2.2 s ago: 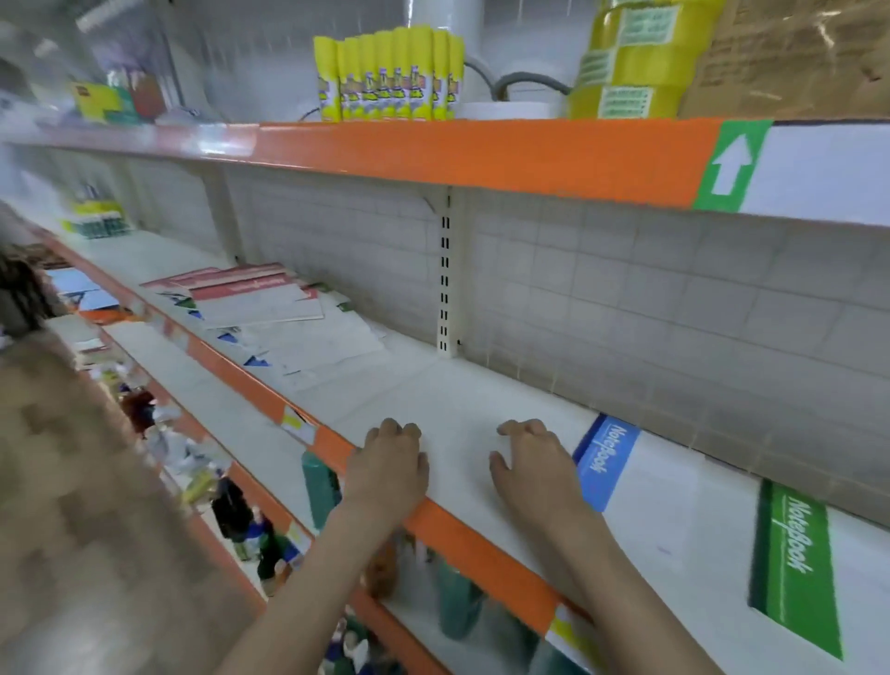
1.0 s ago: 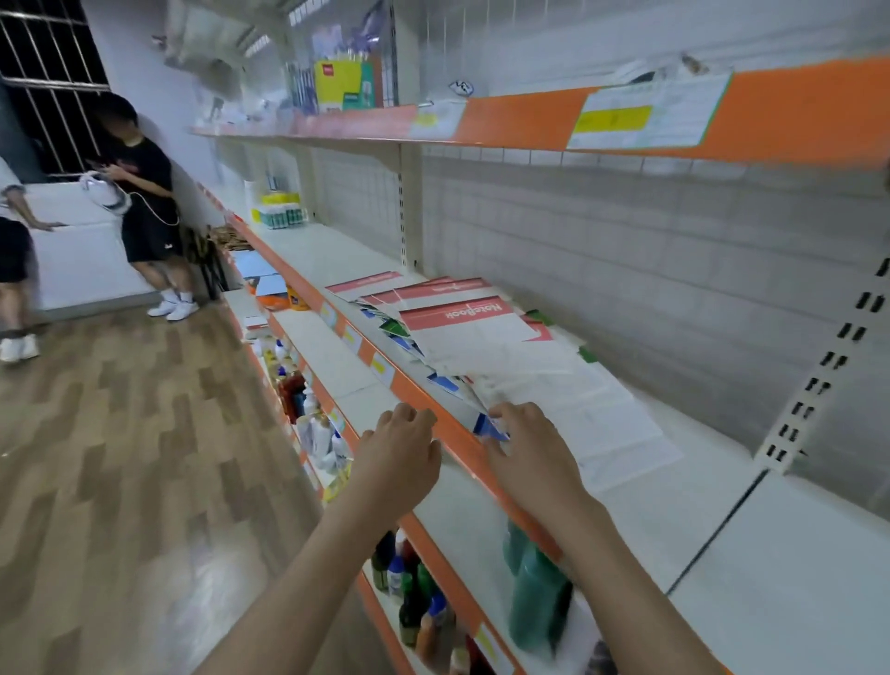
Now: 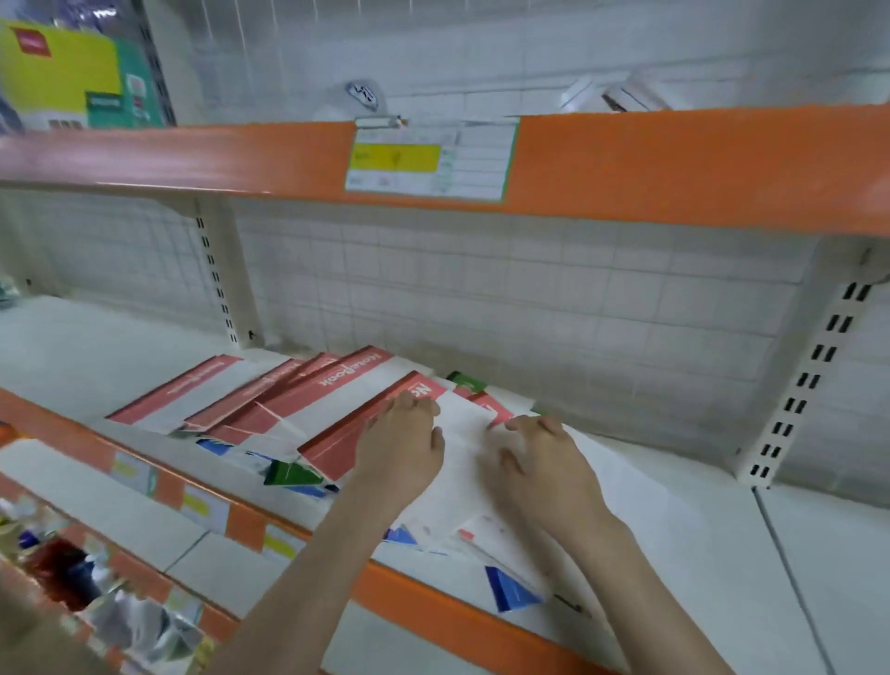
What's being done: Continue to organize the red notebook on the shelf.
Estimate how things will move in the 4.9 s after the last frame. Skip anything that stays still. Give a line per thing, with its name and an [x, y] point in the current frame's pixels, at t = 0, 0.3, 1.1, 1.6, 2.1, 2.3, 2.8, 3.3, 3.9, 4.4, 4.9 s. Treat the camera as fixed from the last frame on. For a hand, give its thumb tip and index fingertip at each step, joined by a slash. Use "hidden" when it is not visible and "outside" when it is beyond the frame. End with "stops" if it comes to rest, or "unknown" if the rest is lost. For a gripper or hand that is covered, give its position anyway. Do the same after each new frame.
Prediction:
stack of red and white notebooks: [417, 457] [412, 454] [481, 457] [515, 466] [497, 457] [487, 445] [501, 441] [519, 453] [504, 456] stops
left hand: [438, 416]/[440, 394] [412, 415]/[384, 394] [443, 403]/[465, 405] [452, 429]/[444, 411] [442, 395]/[454, 398] [442, 385]/[455, 385] [455, 436]/[460, 414] [475, 453]/[476, 397] [460, 401]/[472, 393] [452, 379]/[474, 380] [445, 386]/[464, 397]
right hand: [509, 446]/[500, 436] [466, 430]/[470, 407] [375, 462]/[442, 388] [463, 433]/[485, 393] [411, 418]/[452, 382] [379, 445]/[441, 384] [458, 420]/[470, 384] [462, 425]/[481, 388] [438, 436]/[467, 396] [384, 462]/[461, 394] [443, 455]/[465, 401]

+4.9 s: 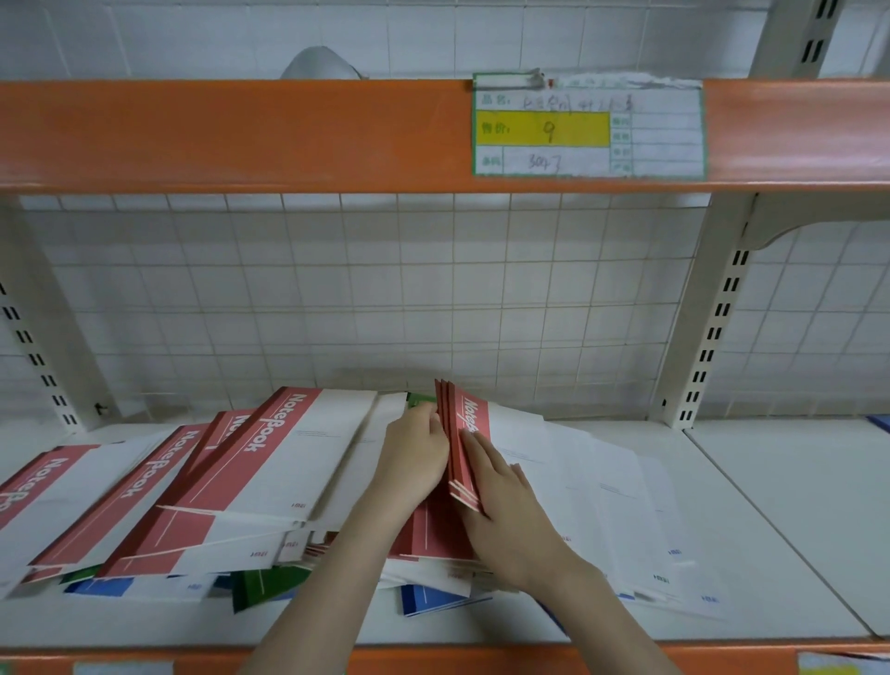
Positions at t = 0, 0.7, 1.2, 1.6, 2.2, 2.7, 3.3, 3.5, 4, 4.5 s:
stack of red and white notebooks: [503, 468] [524, 465] [523, 482] [479, 421] [459, 411] [470, 409] [578, 429] [651, 444] [880, 492] outside
left hand: [430, 412]/[450, 419] [461, 434]/[443, 415] [480, 421]/[469, 417] [444, 384]/[437, 350] [439, 394]/[432, 388] [457, 409]/[434, 390] [531, 365]/[538, 398] [593, 393]/[604, 422] [812, 429]/[807, 451] outside
right hand: [460, 490]/[459, 423] [479, 461]/[478, 416] [432, 515]/[450, 437] [525, 412]/[534, 423] [525, 397]/[522, 375] [518, 413]/[515, 411] [629, 414]/[633, 445] [712, 434]/[722, 464] outside outside

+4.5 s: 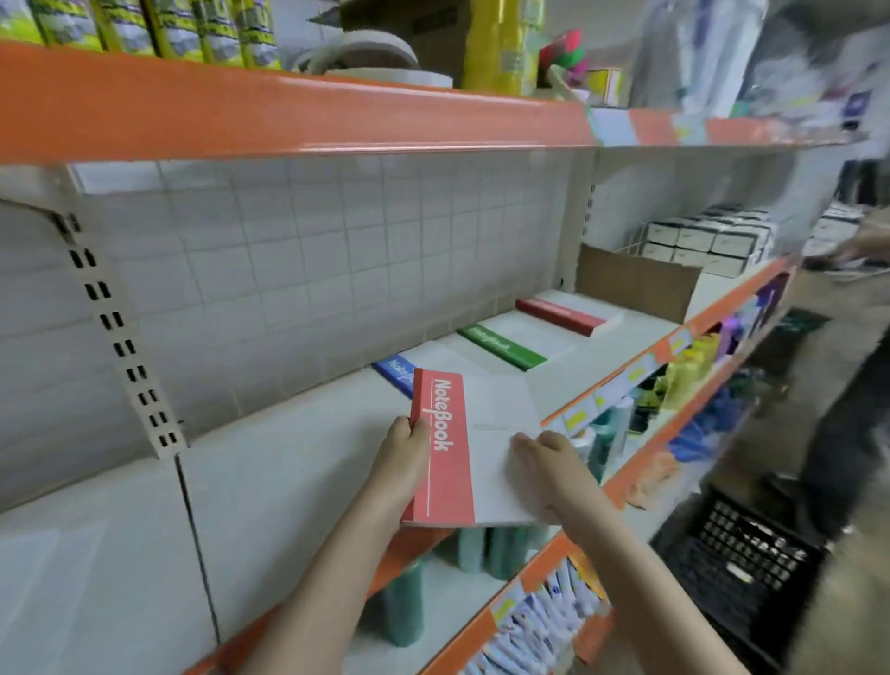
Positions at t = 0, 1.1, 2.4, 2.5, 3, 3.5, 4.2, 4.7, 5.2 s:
stack of red and white notebooks: [476, 448] [689, 359] [605, 293] [604, 292] [594, 298] [582, 305] [580, 305] [578, 306] [584, 301]
left hand: [426, 404]/[435, 424] [653, 327]/[651, 342] [573, 291]/[582, 294] [572, 292]/[584, 297] [556, 302]/[563, 312] [546, 305]/[552, 314] [546, 307]/[561, 318] [547, 305]/[553, 322] [547, 297]/[528, 301]
right hand: [514, 435]/[527, 454] [724, 358]/[731, 373] [608, 284]/[607, 298] [603, 284]/[600, 298] [591, 292]/[612, 292] [585, 293]/[586, 298] [582, 296]/[581, 306] [583, 296]/[578, 302] [577, 287]/[567, 272]

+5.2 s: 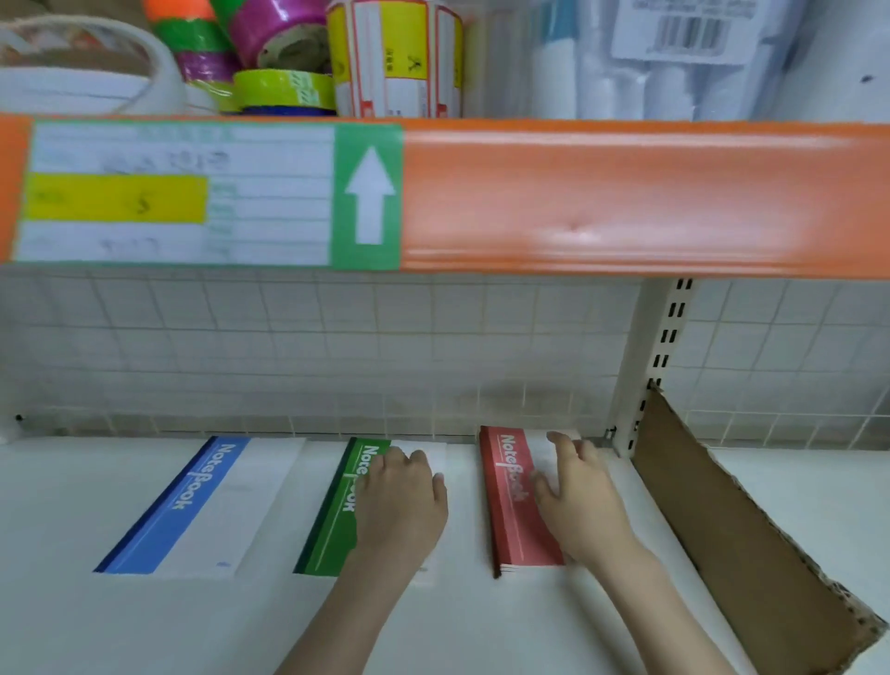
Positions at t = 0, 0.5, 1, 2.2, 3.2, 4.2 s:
left hand: [436, 460]/[423, 450] [153, 515]/[147, 499] outside outside outside outside
right hand: [537, 466]/[549, 426] [257, 499]/[274, 451] outside outside outside outside

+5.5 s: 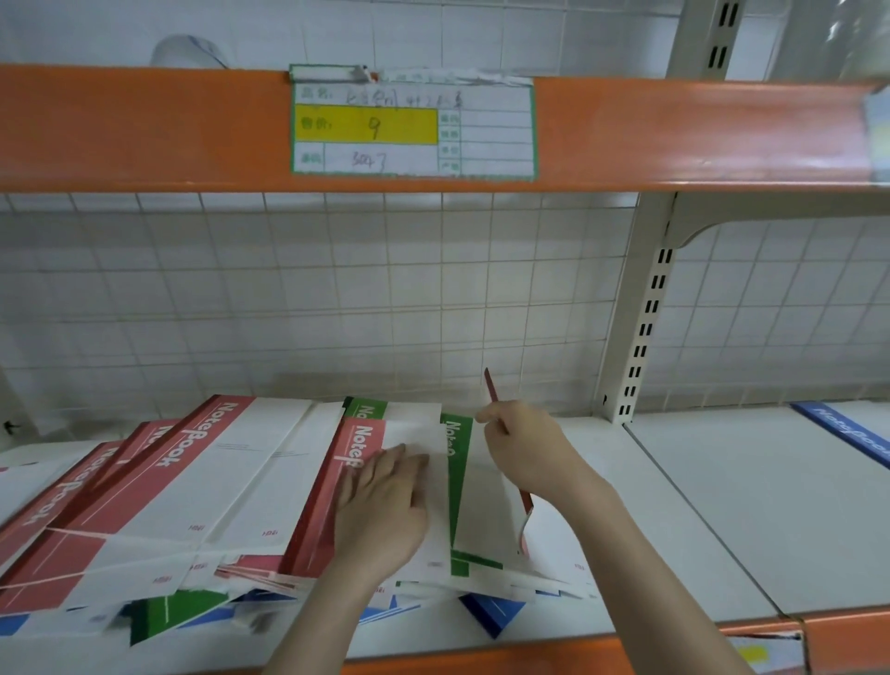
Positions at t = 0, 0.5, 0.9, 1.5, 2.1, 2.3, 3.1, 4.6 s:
stack of red and white notebooks: [535, 480] [511, 491] [478, 490] [480, 489] [426, 413] [427, 413] [605, 456] outside
left hand: [414, 474]/[423, 432] [410, 471]/[397, 418] [410, 455]/[410, 435] [424, 472]/[421, 457] [389, 400]/[382, 387] [404, 418]/[385, 399] [550, 408]/[565, 423] outside
right hand: [498, 418]/[482, 422] [469, 444]/[469, 459] [423, 441]/[412, 442] [474, 451]/[455, 415] [478, 386]/[486, 367] [471, 416]/[470, 396] [667, 448]/[667, 472] outside

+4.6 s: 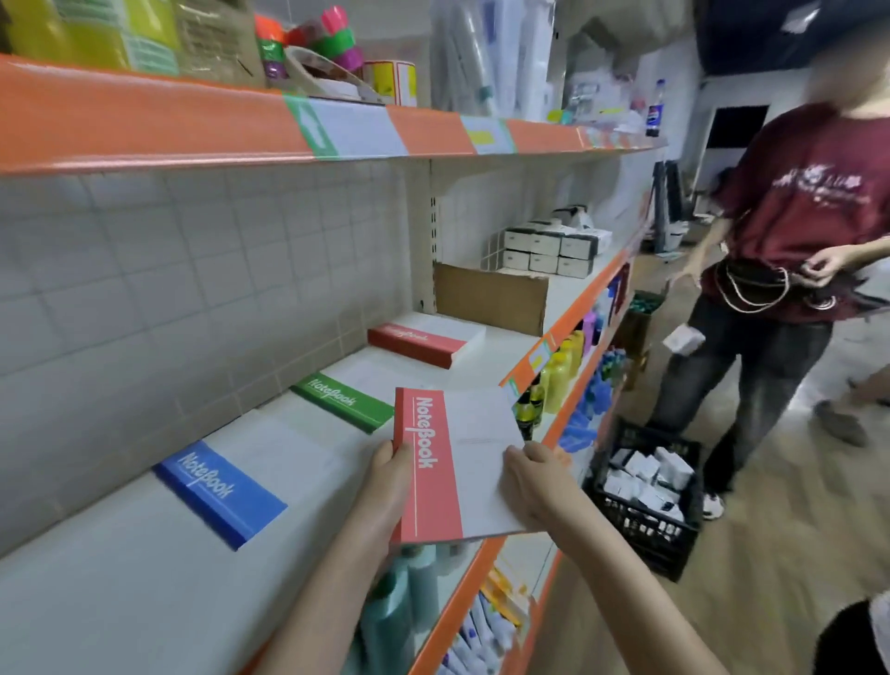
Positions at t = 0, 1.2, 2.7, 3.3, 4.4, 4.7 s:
stack of red and white notebooks: [463, 465] [464, 328] [434, 335] stops
left hand: [424, 432]/[434, 453] [429, 316]/[431, 323] [405, 335]/[407, 343] [411, 326]/[403, 323] [470, 352]/[418, 329] [462, 365]/[407, 345]
right hand: [511, 451]/[517, 467] [484, 305]/[487, 316] [445, 314]/[445, 322] [443, 319]/[432, 314] [438, 318]/[428, 303] [437, 324]/[426, 307]

